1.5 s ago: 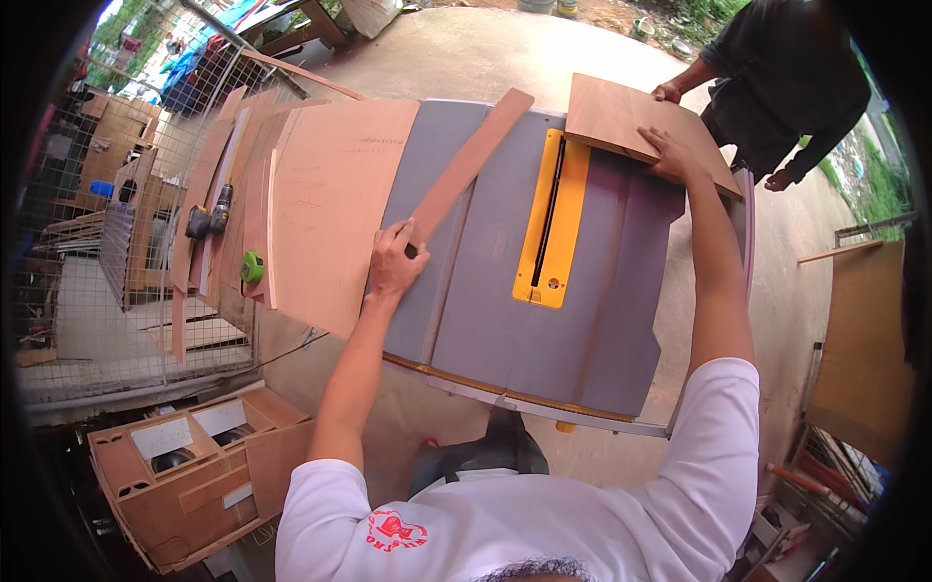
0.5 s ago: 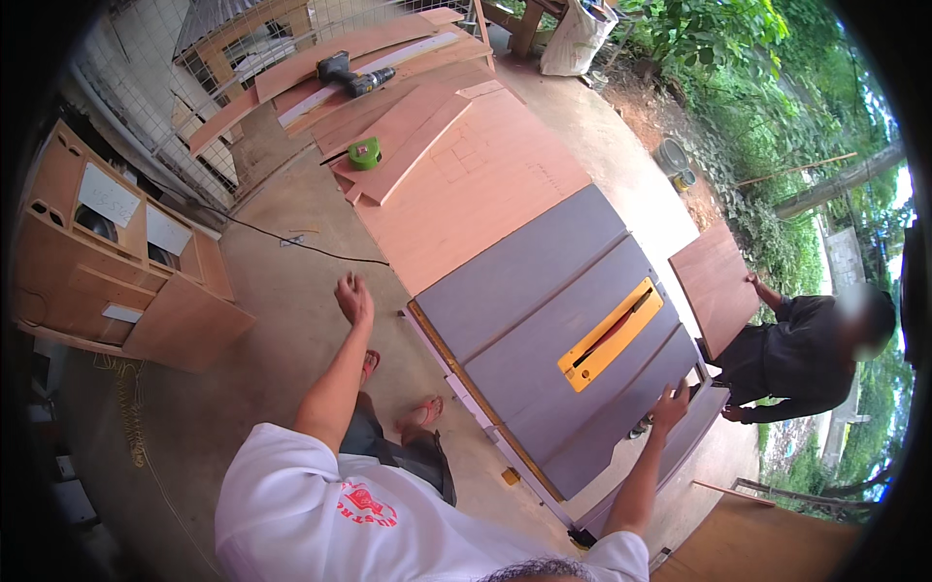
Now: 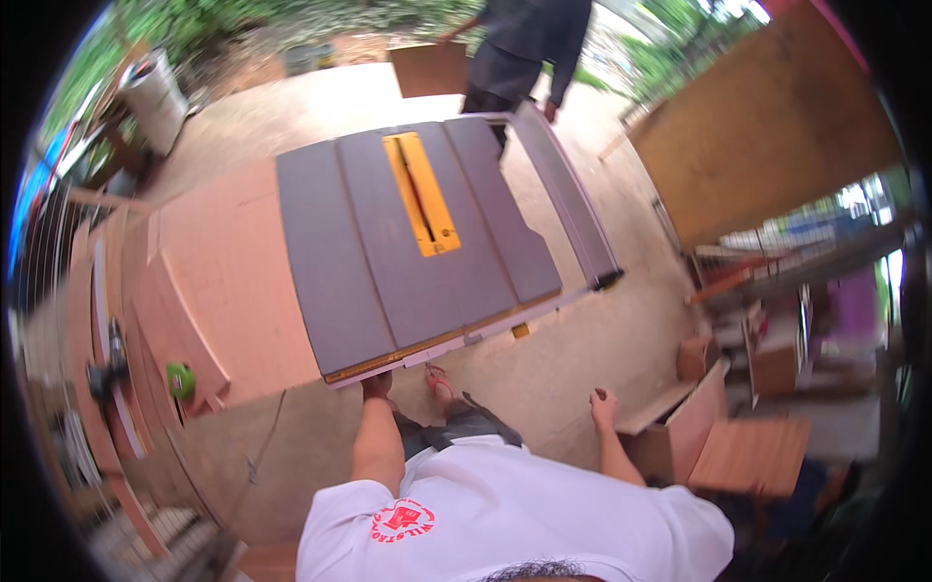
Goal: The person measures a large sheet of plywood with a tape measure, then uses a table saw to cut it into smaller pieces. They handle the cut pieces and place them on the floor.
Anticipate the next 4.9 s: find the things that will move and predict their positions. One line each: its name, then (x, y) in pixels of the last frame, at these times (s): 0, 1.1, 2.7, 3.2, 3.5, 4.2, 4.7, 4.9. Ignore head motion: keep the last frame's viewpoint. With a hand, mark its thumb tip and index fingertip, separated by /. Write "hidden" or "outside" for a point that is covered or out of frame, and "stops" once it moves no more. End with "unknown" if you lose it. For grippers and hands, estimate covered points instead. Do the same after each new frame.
left hand: (374, 354)/(376, 344) (418, 401)/(411, 396) (484, 389)/(478, 392) (470, 439)/(461, 442) (471, 401)/(464, 404) (505, 385)/(497, 384) (482, 408)/(474, 406) (491, 414)/(483, 411)
right hand: (594, 390)/(596, 387) (525, 487)/(524, 485) (619, 447)/(615, 446) (613, 409)/(609, 408) (606, 423)/(601, 422) (594, 449)/(589, 450) (608, 417)/(603, 415) (605, 420)/(600, 417)

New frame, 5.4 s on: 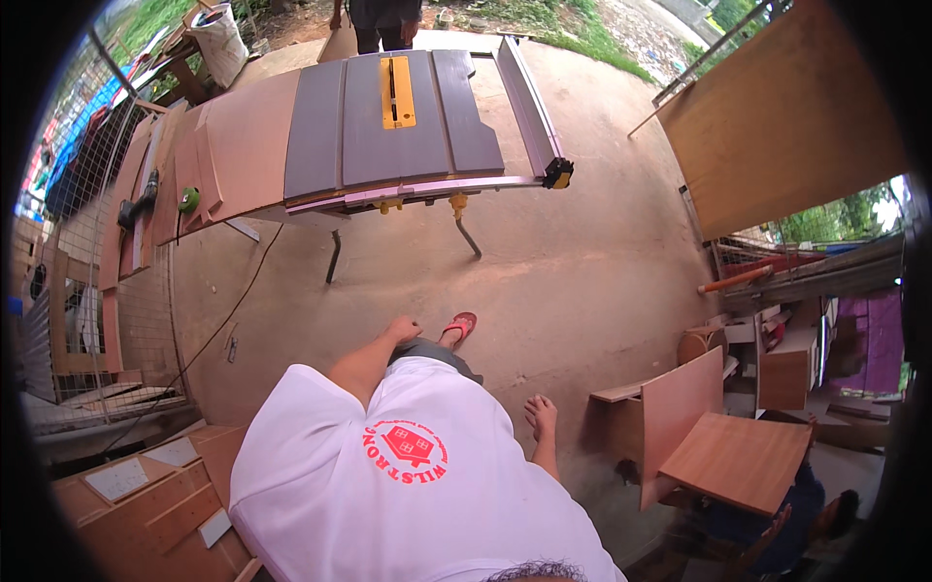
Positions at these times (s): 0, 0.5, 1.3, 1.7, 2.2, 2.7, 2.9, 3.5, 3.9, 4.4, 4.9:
left hand: (421, 333)/(417, 331) (359, 351)/(353, 347) (405, 337)/(402, 327) (380, 330)/(375, 322) (386, 324)/(381, 327) (412, 291)/(408, 293) (429, 280)/(424, 281) (447, 296)/(442, 297) (435, 302)/(430, 301) (507, 305)/(498, 303) (564, 341)/(557, 339)
right hand: (535, 397)/(533, 396) (440, 466)/(435, 465) (432, 444)/(429, 441) (442, 447)/(438, 444) (499, 416)/(495, 415) (529, 354)/(526, 356) (518, 370)/(514, 371) (557, 367)/(552, 368) (526, 398)/(522, 398) (530, 441)/(525, 438) (509, 471)/(507, 467)

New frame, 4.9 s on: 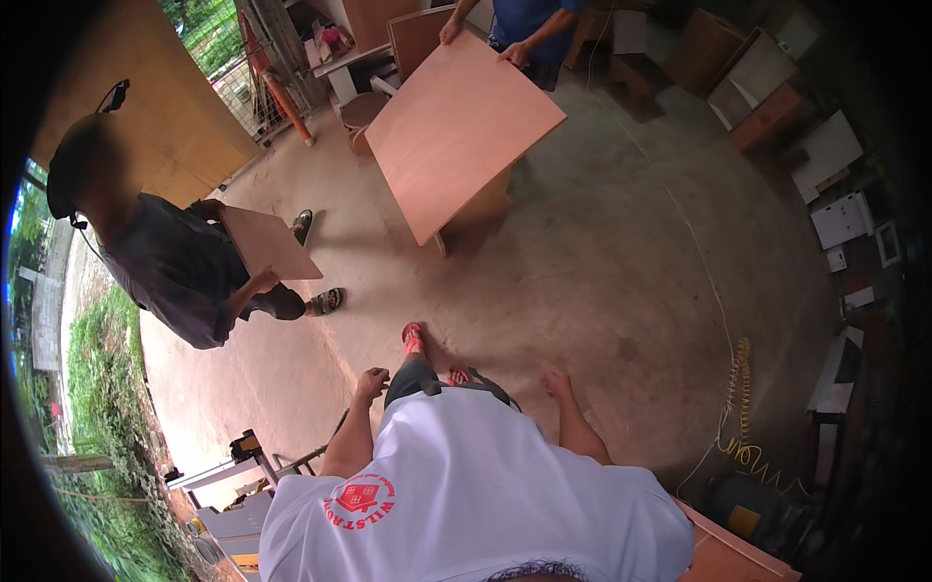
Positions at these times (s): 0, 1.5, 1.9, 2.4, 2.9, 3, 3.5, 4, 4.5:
left hand: (387, 371)/(389, 373) (533, 247)/(526, 250) (579, 270)/(571, 271) (603, 295)/(594, 293) (660, 312)/(650, 311) (671, 303)/(662, 301) (617, 336)/(613, 344) (611, 291)/(604, 300) (613, 257)/(607, 266)
right hand: (541, 370)/(538, 371) (547, 386)/(542, 391) (640, 372)/(643, 371) (598, 423)/(592, 419) (682, 415)/(675, 415) (686, 414)/(679, 414) (725, 351)/(720, 353) (704, 281)/(699, 284) (686, 241)/(682, 243)

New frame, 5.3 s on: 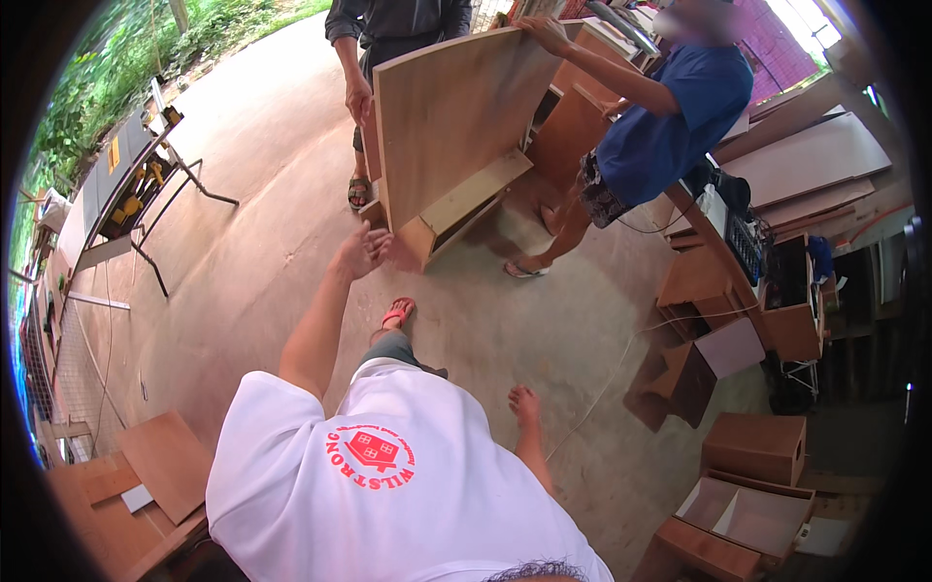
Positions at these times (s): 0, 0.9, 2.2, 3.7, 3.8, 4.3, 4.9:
rectangular pinkish plywood panel: hidden hidden (491, 195) (527, 184) (527, 183) (524, 183) (534, 186)
stack of plywood boards: hidden (556, 119) (556, 119) (553, 150) (553, 147) (551, 152) (569, 157)
left hand: (367, 223)/(385, 232) (381, 158)/(387, 159) (374, 189)/(390, 191) (491, 228)/(482, 226) (492, 229)/(483, 227) (490, 233)/(482, 228) (487, 238)/(479, 236)
right hand: (518, 387)/(515, 387) (467, 377)/(468, 379) (495, 339)/(493, 344) (501, 222)/(506, 239) (502, 219)/(506, 237) (502, 220)/(506, 238) (512, 227)/(511, 245)

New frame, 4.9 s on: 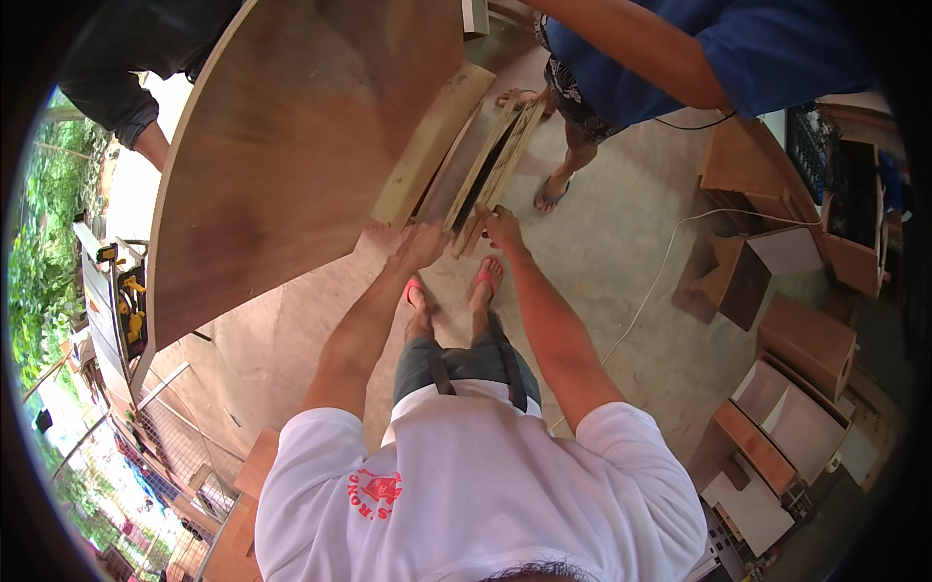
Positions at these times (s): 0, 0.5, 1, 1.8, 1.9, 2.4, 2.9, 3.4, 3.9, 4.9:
rectangular pinkish plywood panel: (482, 166) (486, 171) (485, 163) (486, 166) (485, 167) (479, 165) (480, 148) (461, 157) (426, 247) (520, 405)
stack of plywood boards: (502, 173) (495, 179) (497, 170) (491, 180) (492, 182) (491, 181) (491, 166) (493, 146) (500, 159) (441, 198)
left hand: (450, 233)/(442, 226) (455, 235)/(450, 226) (457, 244)/(450, 240) (463, 235)/(456, 235) (463, 235)/(455, 234) (455, 235)/(445, 226) (460, 199)/(448, 186) (442, 197)/(438, 184) (411, 301)/(408, 278) (551, 431)/(544, 430)
right hand: (479, 202)/(489, 213) (476, 201)/(486, 213) (477, 205)/(486, 211) (475, 205)/(482, 213) (476, 205)/(482, 213) (479, 206)/(489, 214) (485, 212)/(492, 220) (475, 228)/(477, 222) (474, 228)/(469, 223) (435, 180)/(446, 177)

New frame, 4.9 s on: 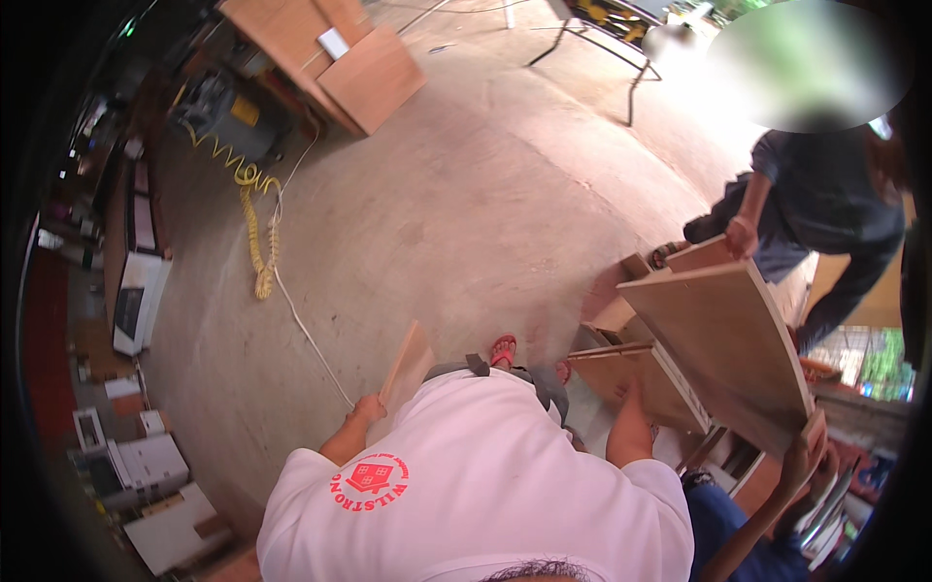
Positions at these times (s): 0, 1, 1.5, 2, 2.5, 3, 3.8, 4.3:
rectangular pinkish plywood panel: (403, 378) (405, 258) (413, 205) (417, 227) stops
left hand: (383, 411)/(380, 402) (389, 254)/(387, 255) (392, 204)/(389, 207) (361, 288)/(361, 290) (388, 286)/(391, 287) (464, 273)/(464, 271) (586, 417)/(578, 414) (642, 471)/(640, 469)
right hand: (635, 367)/(629, 372) (565, 242)/(565, 251) (592, 265)/(593, 276) (531, 346)/(534, 355) (517, 369)/(518, 374) (497, 455)/(494, 454) unknown

